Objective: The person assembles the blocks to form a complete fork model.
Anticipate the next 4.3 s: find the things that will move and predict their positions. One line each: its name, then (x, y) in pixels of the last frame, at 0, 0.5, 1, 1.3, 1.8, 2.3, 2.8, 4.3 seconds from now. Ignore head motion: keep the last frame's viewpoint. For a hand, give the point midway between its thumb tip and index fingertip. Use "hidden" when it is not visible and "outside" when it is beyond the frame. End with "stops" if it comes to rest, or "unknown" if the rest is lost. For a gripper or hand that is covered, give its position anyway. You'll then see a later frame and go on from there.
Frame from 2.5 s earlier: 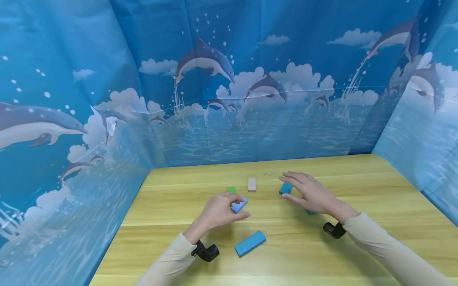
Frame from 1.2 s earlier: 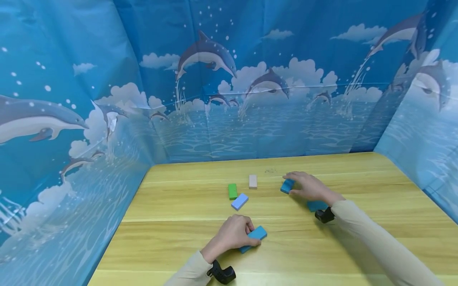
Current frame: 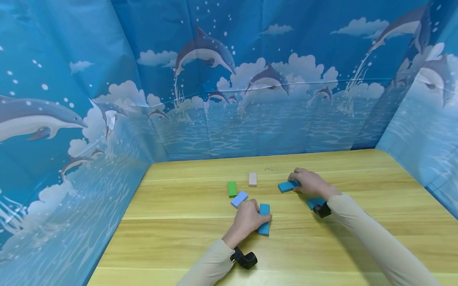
long blue block: (264, 219) (268, 216) (270, 215) stops
long blue block: (291, 185) (279, 186) (270, 191) (269, 193) stops
left hand: (270, 215) (276, 212) (275, 210) (275, 210) (275, 209) (276, 209) (275, 206) (277, 213)
right hand: (297, 186) (286, 187) (279, 191) (278, 193) stops

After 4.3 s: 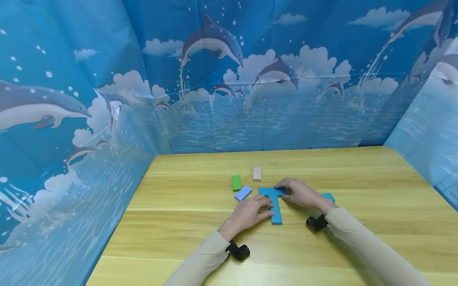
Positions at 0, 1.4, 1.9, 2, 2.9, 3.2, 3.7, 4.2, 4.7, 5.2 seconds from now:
lavender block: (243, 193) (243, 193) (246, 193) (246, 193) (252, 183) (263, 178) (282, 182) (298, 223) (302, 240) (294, 243)
right hand: (284, 192) (254, 190) (257, 191) (257, 191) (264, 184) (276, 180) (297, 185) (314, 226) (314, 248) (301, 248)

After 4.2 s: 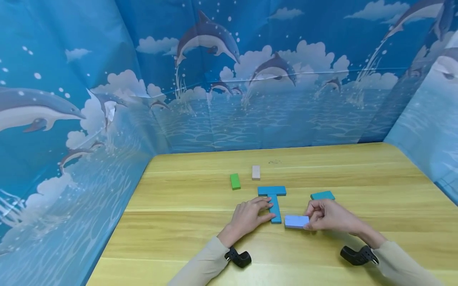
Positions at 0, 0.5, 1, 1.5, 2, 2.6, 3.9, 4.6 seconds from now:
lavender block: (297, 222) (302, 239) (293, 242) (288, 244) (281, 241) (279, 235) stops
left hand: (282, 210) (282, 211) (282, 210) (282, 210) (282, 210) (281, 210) (281, 210) (285, 220)
right hand: (314, 224) (314, 247) (301, 247) (296, 248) (288, 246) (286, 241) (287, 240) (293, 230)

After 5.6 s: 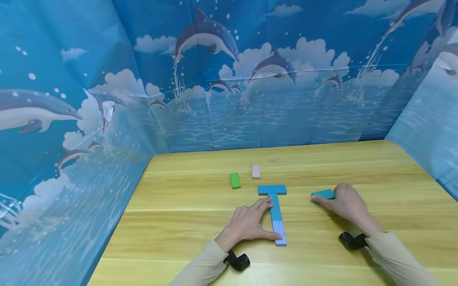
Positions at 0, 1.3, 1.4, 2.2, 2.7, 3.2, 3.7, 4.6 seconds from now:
short teal block: (323, 195) (308, 187) (306, 184) (285, 172) (282, 175) stops
right hand: (331, 199) (315, 183) (314, 179) (293, 167) (290, 169) (289, 172) (288, 173) (285, 167)

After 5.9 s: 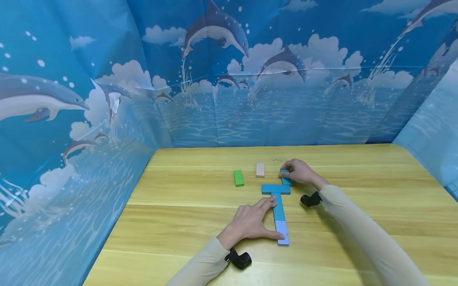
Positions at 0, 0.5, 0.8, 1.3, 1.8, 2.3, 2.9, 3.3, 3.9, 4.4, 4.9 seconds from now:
pale pink block: (260, 170) (260, 170) (260, 170) (266, 172) (273, 174) stops
right hand: (286, 173) (275, 167) (269, 169) (274, 173) (280, 175) (282, 177) (282, 178) (282, 178) (286, 186) (286, 189) unknown

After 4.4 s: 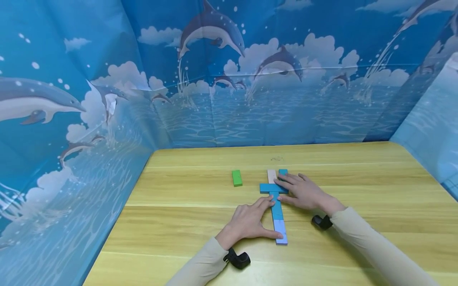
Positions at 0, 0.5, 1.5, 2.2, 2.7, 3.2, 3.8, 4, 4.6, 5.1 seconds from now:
green block: (237, 178) (237, 178) (237, 178) (237, 178) (237, 178) (237, 178) (238, 179) (243, 176) (258, 175) (261, 176)
left hand: (286, 217) (286, 217) (286, 217) (287, 218) (288, 217) (277, 199) (243, 174) (248, 173) (263, 172) (266, 173)

